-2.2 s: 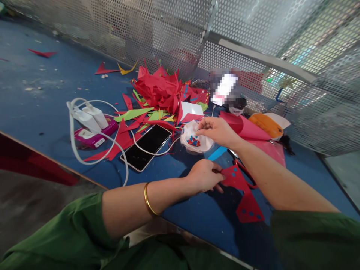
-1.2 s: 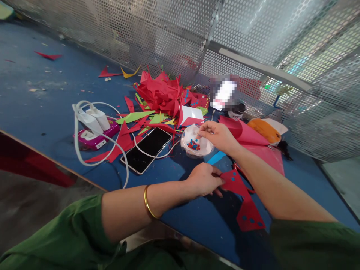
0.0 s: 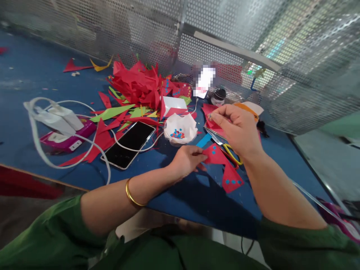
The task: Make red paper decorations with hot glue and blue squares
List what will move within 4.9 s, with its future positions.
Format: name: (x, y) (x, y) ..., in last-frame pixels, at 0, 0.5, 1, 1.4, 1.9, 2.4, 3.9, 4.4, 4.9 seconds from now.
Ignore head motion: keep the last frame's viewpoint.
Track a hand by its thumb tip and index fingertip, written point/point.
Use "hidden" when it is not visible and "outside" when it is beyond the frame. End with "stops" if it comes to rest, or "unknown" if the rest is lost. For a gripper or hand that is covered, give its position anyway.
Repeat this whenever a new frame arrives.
red paper cutout with blue dots: (224, 164) (223, 156) (227, 156) (225, 156) (218, 146) (219, 148) (222, 150) (226, 154) (221, 154)
small blue paper dot: (209, 117) (221, 155) (223, 153) (221, 153) (219, 153) (215, 154) (221, 153) (223, 154) (218, 157)
left hand: (206, 157)/(208, 158) (209, 153)/(207, 155) (218, 153)/(210, 156) (217, 160)/(215, 161) (216, 152)/(213, 154) (218, 155)/(213, 156) (217, 155)/(214, 157) (219, 155)/(208, 155) (218, 153)/(212, 156)
right hand: (212, 115)/(211, 121) (222, 153)/(223, 158) (224, 151)/(226, 157) (222, 152)/(222, 157) (222, 151)/(220, 155) (218, 152)/(218, 158) (224, 153)/(224, 157) (226, 153)/(227, 158) (221, 155)/(222, 160)

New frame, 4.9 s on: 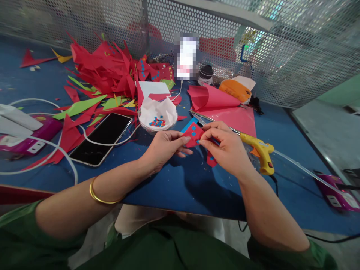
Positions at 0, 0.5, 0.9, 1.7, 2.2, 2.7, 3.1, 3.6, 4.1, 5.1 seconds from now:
red paper cutout with blue dots: (201, 139) (199, 140) (199, 140) (202, 142) (199, 144) (201, 143) (200, 142) (201, 142) (201, 143) (210, 108)
small blue paper dot: (198, 142) (195, 143) (195, 143) (193, 141) (192, 141) (191, 141) (190, 141) (191, 141) hidden hidden
left hand: (196, 138)/(192, 142) (196, 140)/(193, 145) (197, 141)/(193, 145) (194, 138)/(192, 143) (195, 141)/(192, 143) (194, 132)/(193, 143) (193, 133)/(193, 142) (196, 132)/(192, 142) (197, 140)/(193, 144) (198, 109)/(191, 114)
right hand: (201, 139)/(203, 144) (199, 140)/(200, 145) (198, 140)/(200, 146) (201, 138)/(203, 135) (199, 140)/(200, 137) (200, 138)/(201, 135) (200, 139)/(202, 135) (201, 139)/(203, 134) (202, 138)/(203, 135) (227, 117)/(231, 114)

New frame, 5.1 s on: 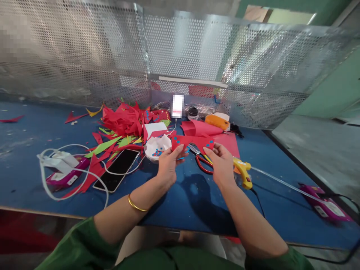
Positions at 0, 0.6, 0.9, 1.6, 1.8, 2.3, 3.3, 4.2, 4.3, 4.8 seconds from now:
red paper cutout with blue dots: (193, 142) (192, 143) (191, 144) (197, 145) (202, 142) (198, 146) (190, 151) (190, 157) stops
left hand: (185, 144)/(182, 146) (183, 147)/(182, 150) (183, 147)/(181, 149) (186, 148)/(183, 152) (185, 148)/(177, 146) (180, 144)/(178, 154) (185, 150)/(187, 152) (188, 155)/(188, 160) (188, 155)/(188, 160) (186, 153)/(186, 158)
right hand: (203, 147)/(208, 144) (203, 148)/(208, 146) (212, 143)/(207, 145) (204, 148)/(209, 146) (209, 147)/(214, 145) (205, 149)/(210, 148) (201, 151)/(205, 146) (204, 149)/(203, 152) stops

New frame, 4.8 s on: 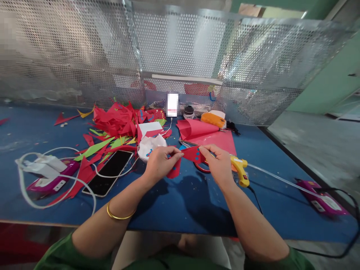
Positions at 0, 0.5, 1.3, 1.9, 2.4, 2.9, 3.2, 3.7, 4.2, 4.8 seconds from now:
red paper cutout with blue dots: (184, 154) (183, 153) (183, 153) (195, 139) (191, 142) stops
left hand: (181, 153)/(181, 158) (179, 151)/(179, 155) (181, 150)/(180, 155) (184, 149)/(175, 152) (182, 150)/(180, 155) (183, 151)/(180, 157) (184, 151)/(181, 153) (180, 146)/(179, 157) (175, 144)/(171, 154) (169, 137)/(172, 148)
right hand: (200, 148)/(198, 151) (198, 147)/(197, 153) (193, 152)/(198, 145) (207, 144)/(213, 141) (203, 146)/(208, 143) (203, 146)/(210, 144) (202, 147)/(208, 145) (202, 147)/(207, 144) (201, 147)/(207, 145) (206, 144)/(210, 144)

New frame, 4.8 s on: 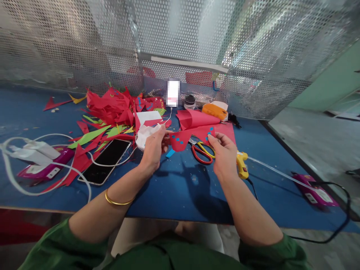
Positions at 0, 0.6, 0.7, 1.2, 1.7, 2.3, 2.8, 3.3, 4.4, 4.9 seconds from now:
red paper cutout with blue dots: (192, 134) (184, 142) (182, 139) (138, 70) (118, 77) hidden hidden hidden hidden hidden
large notched red paper sheet: (197, 118) (197, 118) (197, 118) (197, 118) (197, 118) (199, 119) (201, 119) hidden (190, 204) (188, 197)
left hand: (169, 126)/(171, 138) (181, 141)/(180, 146) (179, 137)/(178, 142) (128, 78)/(132, 75) (116, 78)/(111, 74) (189, 128)/(187, 124) (184, 122)/(182, 117) unknown
right hand: (208, 135)/(212, 135) (197, 140)/(201, 136) (205, 135)/(206, 132) (194, 142)/(194, 139) (188, 147)/(188, 141) (186, 149)/(185, 143) (186, 149)/(186, 143) (190, 146)/(190, 141) (210, 188)/(214, 179) (209, 186)/(212, 179)

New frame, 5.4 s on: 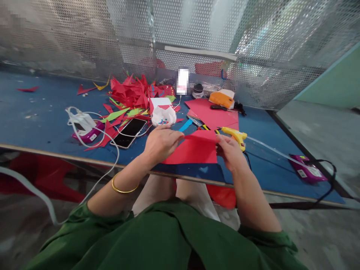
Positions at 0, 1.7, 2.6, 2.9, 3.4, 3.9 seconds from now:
large notched red paper sheet: (192, 149) (189, 139) (182, 155) (177, 151) (169, 147) (163, 152)
scissors with red and yellow handles: (203, 126) (203, 126) (203, 126) (203, 127) (198, 128) (188, 154)
left hand: (181, 137)/(183, 138) (187, 136)/(185, 134) (179, 147)/(178, 145) (175, 147)/(176, 143) (169, 142)/(169, 140) (164, 141)/(162, 139)
right hand: (214, 135)/(211, 139) (193, 119)/(188, 117) (200, 161)/(198, 158) (204, 134)/(205, 132) (199, 127)/(200, 125) (210, 148)/(209, 148)

